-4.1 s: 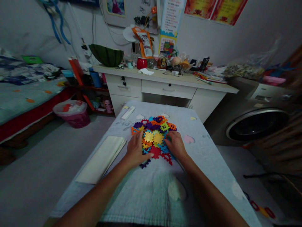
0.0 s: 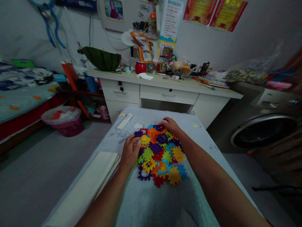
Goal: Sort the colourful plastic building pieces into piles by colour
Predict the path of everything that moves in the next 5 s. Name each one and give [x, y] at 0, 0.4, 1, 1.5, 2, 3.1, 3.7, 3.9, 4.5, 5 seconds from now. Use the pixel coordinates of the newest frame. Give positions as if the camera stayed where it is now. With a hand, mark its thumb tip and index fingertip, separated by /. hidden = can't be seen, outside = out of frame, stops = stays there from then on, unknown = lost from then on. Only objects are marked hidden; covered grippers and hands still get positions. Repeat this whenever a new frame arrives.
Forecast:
purple square piece: hidden hidden hidden [175, 138] [175, 138] [179, 140] [179, 123] [171, 122] [170, 123] [166, 123]
right hand: [163, 122]/[163, 120] [158, 133]/[156, 129] [163, 130]/[160, 127] [174, 139]/[171, 137] [174, 144]/[172, 139] [177, 140]/[177, 140] [178, 124]/[178, 123] [173, 123]/[171, 122] [173, 127]/[172, 118] [166, 127]/[165, 121]

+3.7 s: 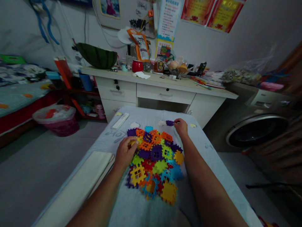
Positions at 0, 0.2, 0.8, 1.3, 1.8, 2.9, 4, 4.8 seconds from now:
purple square piece: [175, 122] [168, 121] [166, 122] [162, 122] [164, 121] [164, 123] hidden hidden
purple square piece: hidden hidden hidden hidden hidden [148, 137] [164, 122] [165, 122]
right hand: [175, 123]/[174, 122] [169, 123]/[168, 121] [169, 126]/[169, 118] [163, 126]/[162, 120] [165, 126]/[165, 119] [148, 144]/[147, 139] [169, 124]/[165, 123] [169, 126]/[170, 119]

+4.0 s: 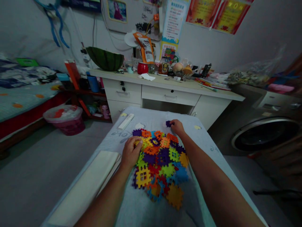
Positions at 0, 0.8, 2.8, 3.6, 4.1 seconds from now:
right hand: [173, 126]/[170, 124] [173, 128]/[174, 121] [192, 134]/[194, 126] [190, 133]/[190, 130] [187, 130]/[188, 128]

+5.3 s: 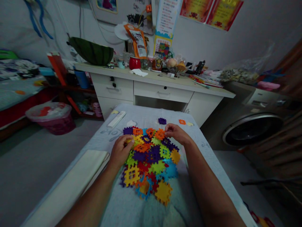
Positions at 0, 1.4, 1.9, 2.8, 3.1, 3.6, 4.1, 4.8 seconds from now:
orange square piece: [160, 134] [183, 121] stops
orange window piece: [162, 134] [162, 134] [164, 135] [174, 129] [178, 120] stops
lime green gear piece: hidden [157, 139] [157, 139] [157, 139] [157, 139] [157, 139] [157, 139] [187, 131]
right hand: [164, 135]/[166, 132] [179, 125]/[178, 124] [166, 134]/[164, 131] [174, 132]/[176, 129] [176, 122]/[181, 121] [178, 123]/[179, 122] [159, 140]/[158, 135] [191, 131]/[191, 129]

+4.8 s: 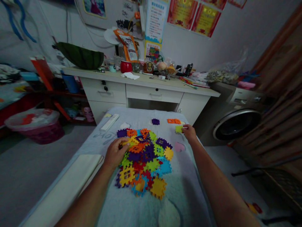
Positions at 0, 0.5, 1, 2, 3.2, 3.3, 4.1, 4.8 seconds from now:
lime green gear piece: [152, 136] [152, 136] [152, 136] [188, 129] [180, 131] stops
right hand: [183, 129]/[182, 127] [179, 133]/[181, 129] [159, 135]/[159, 132] [189, 131]/[189, 129] [178, 134]/[181, 130] [179, 134]/[181, 130] [181, 134]/[184, 128] [163, 138]/[164, 136]

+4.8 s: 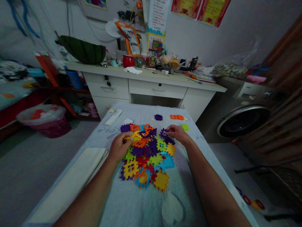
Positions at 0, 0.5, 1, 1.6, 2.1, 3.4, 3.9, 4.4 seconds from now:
purple window piece: [164, 132] [162, 114] [157, 117] stops
orange triangle piece: [148, 129] [148, 129] [148, 129] [148, 129] [146, 133] [138, 139] [184, 134] [186, 140]
right hand: [166, 134]/[167, 132] [165, 116]/[165, 115] [164, 121]/[160, 117] [152, 128]/[149, 124] [151, 133]/[148, 131] [139, 140]/[140, 142] [186, 137]/[183, 135] [186, 141]/[187, 137]

